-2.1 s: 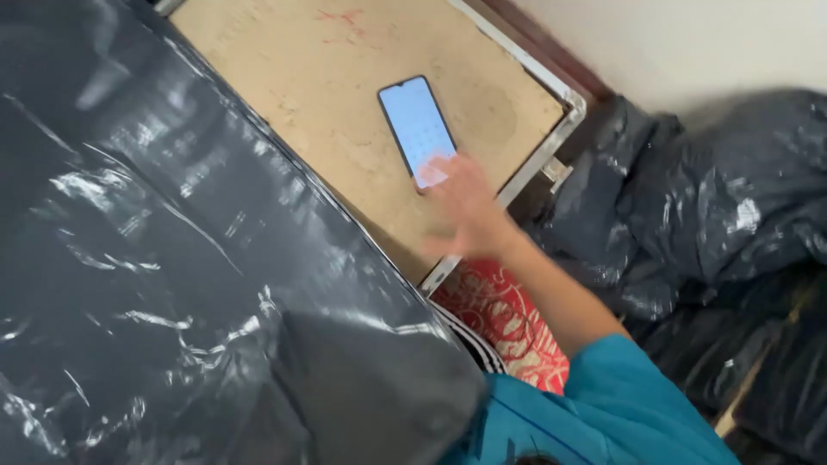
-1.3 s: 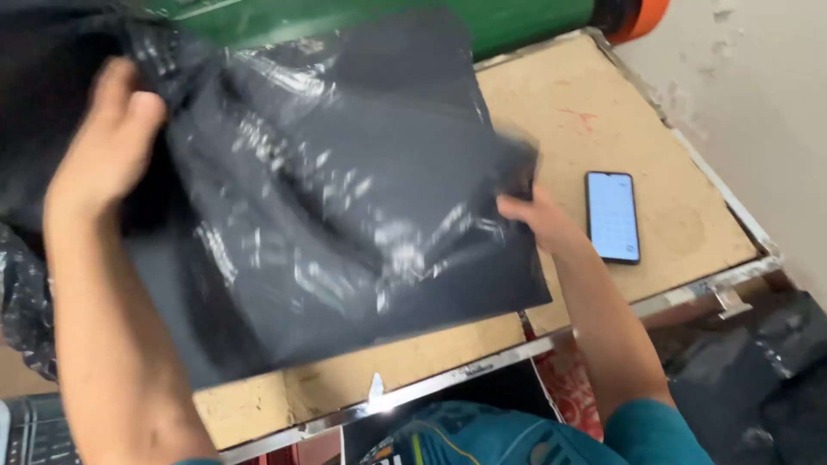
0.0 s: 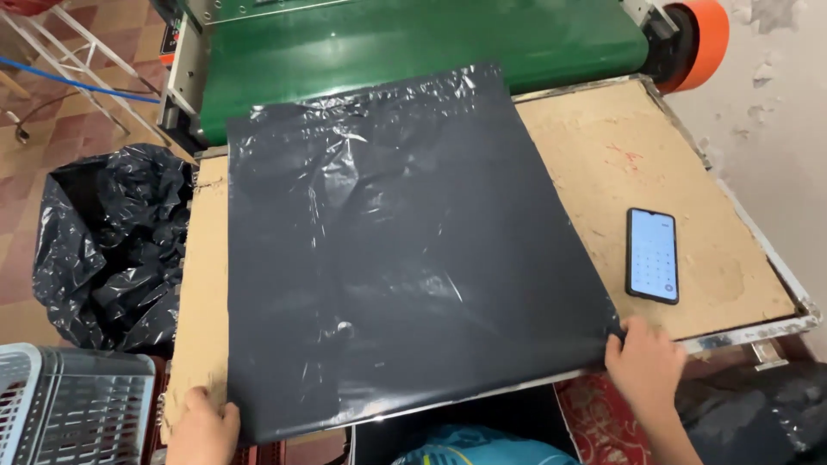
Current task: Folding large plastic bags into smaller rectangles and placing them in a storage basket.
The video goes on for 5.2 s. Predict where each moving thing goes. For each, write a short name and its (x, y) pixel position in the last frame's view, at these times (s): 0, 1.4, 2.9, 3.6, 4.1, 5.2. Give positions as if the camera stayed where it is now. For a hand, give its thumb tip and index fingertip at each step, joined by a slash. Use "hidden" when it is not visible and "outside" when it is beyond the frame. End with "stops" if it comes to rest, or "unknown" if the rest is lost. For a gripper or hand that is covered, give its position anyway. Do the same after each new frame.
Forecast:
large black plastic bag: (394, 258) (402, 213) (384, 254) (393, 290) (399, 297) (460, 274)
left hand: (239, 396)/(209, 396) (315, 153)/(338, 157) (199, 212)/(188, 209) (405, 271)/(396, 240) (275, 318)/(237, 297) (373, 300)/(360, 317)
right hand: (606, 334)/(618, 330) (484, 102)/(500, 88) (524, 153)/(511, 134) (375, 270)/(381, 233) (482, 244)/(505, 212) (488, 334)/(471, 330)

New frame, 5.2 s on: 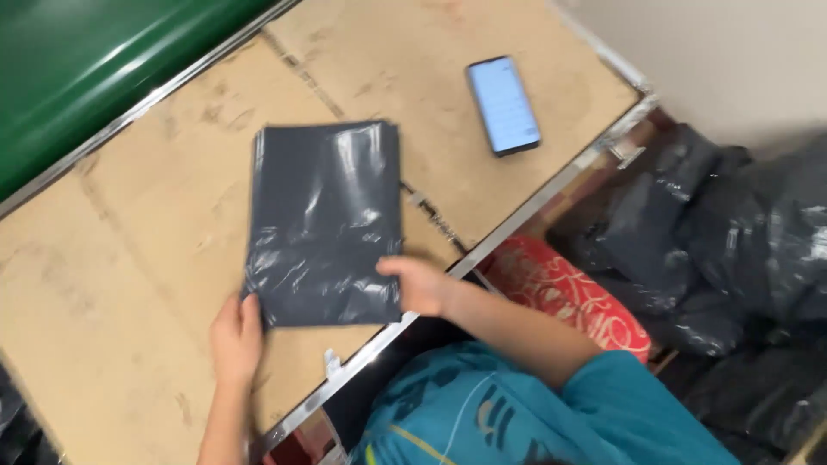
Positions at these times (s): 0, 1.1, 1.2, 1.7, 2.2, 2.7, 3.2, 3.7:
large black plastic bag: (324, 223) (290, 247) (289, 249) (287, 250) (287, 252) (288, 250) (291, 244) (304, 236)
left hand: (249, 298)/(248, 321) (211, 288)/(215, 317) (210, 288)/(215, 316) (208, 292)/(213, 317) (207, 293)/(213, 319) (200, 284)/(211, 314) (203, 282)/(216, 313) (211, 274)/(207, 295)
right hand: (378, 267)/(362, 271) (512, 123)/(519, 92) (510, 124)/(519, 93) (506, 131)/(516, 91) (505, 145)/(505, 122) (352, 275)/(325, 225) (459, 188)/(467, 176) (351, 312)/(317, 238)

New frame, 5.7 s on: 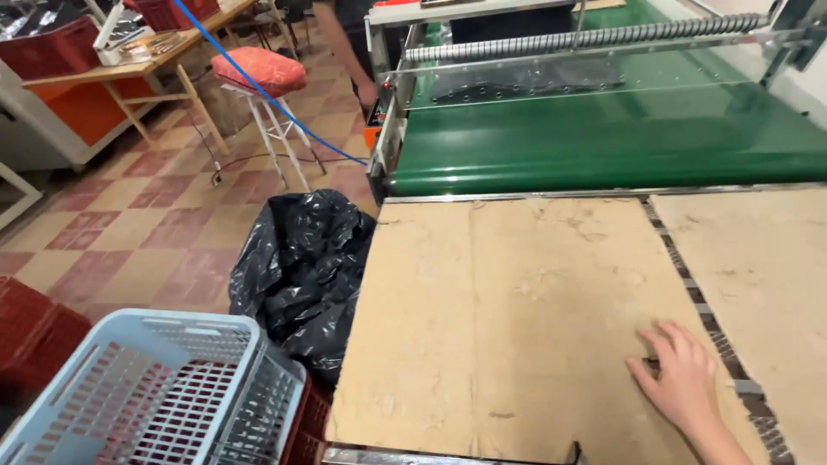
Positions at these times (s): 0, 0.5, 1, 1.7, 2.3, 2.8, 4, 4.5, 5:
right hand: (632, 364)/(644, 334) (667, 323)/(677, 295) (633, 316)/(633, 294) (630, 311)/(630, 282) (631, 308)/(625, 281) (631, 315)/(635, 282) (637, 309)/(646, 281) stops

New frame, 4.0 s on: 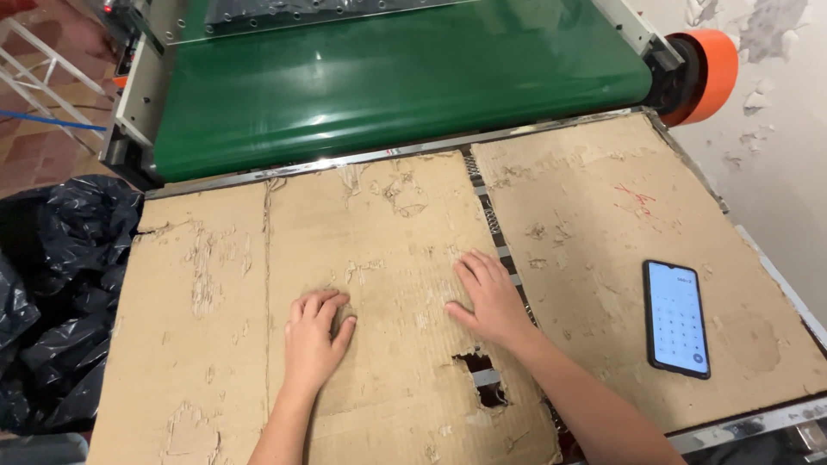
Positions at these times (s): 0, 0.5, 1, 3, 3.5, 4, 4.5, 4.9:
large black plastic bag: (323, 12) (323, 12) (323, 12) (375, 452) (365, 236) (361, 252) (364, 334) (366, 322)
right hand: (446, 303)/(455, 264) (447, 303)/(456, 263) (446, 305)/(455, 265) outside (531, 225)/(534, 214) (590, 355)/(593, 328) (597, 405)/(605, 374) (419, 266)/(417, 239)

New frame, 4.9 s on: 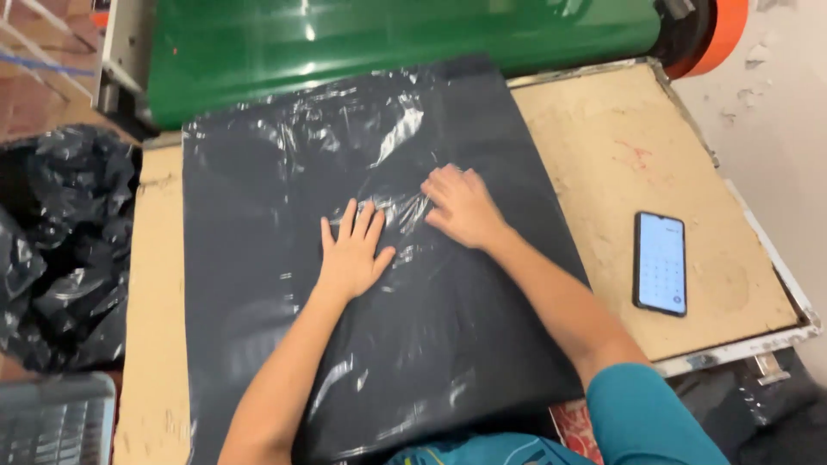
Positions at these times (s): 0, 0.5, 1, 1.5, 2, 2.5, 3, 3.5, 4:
large black plastic bag: (375, 265) (366, 230) (386, 227) (398, 289) (407, 307) (391, 288) (387, 301) (390, 280) (397, 331)
left hand: (393, 250)/(382, 215) (394, 240)/(385, 205) (272, 148)/(292, 157) (179, 202)/(199, 214) (234, 215)/(219, 203) (159, 297)/(156, 302) (360, 298)/(338, 267) (246, 294)/(207, 265) (321, 444)/(300, 441)
right hand: (427, 211)/(424, 185) (490, 109)/(502, 92) (490, 81)/(490, 69) (566, 194)/(541, 196) (490, 160)/(489, 154) (542, 223)/(525, 220) (388, 309)/(388, 259) (474, 229)/(495, 193) (344, 405)/(337, 378)

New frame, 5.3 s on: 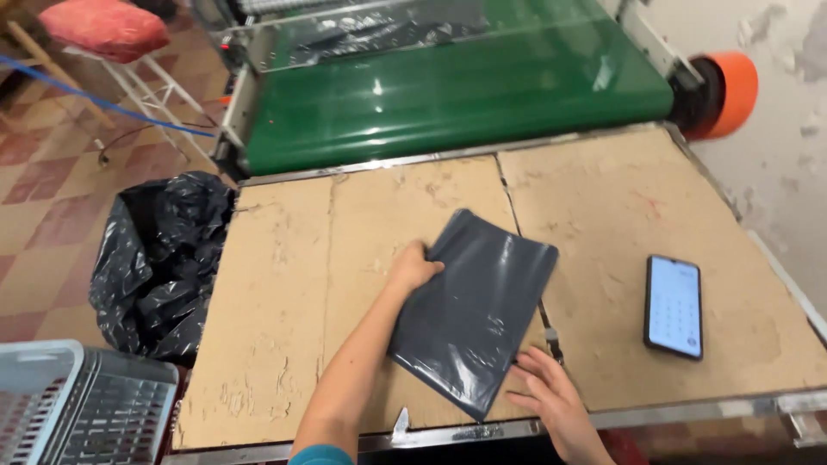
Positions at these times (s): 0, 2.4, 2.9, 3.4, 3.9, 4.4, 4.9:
large black plastic bag: (473, 310) outside outside hidden hidden hidden hidden
left hand: (440, 265)/(428, 256) outside outside (21, 409)/outside (402, 280)/(387, 255) (410, 284)/(396, 258) (408, 288)/(397, 262)

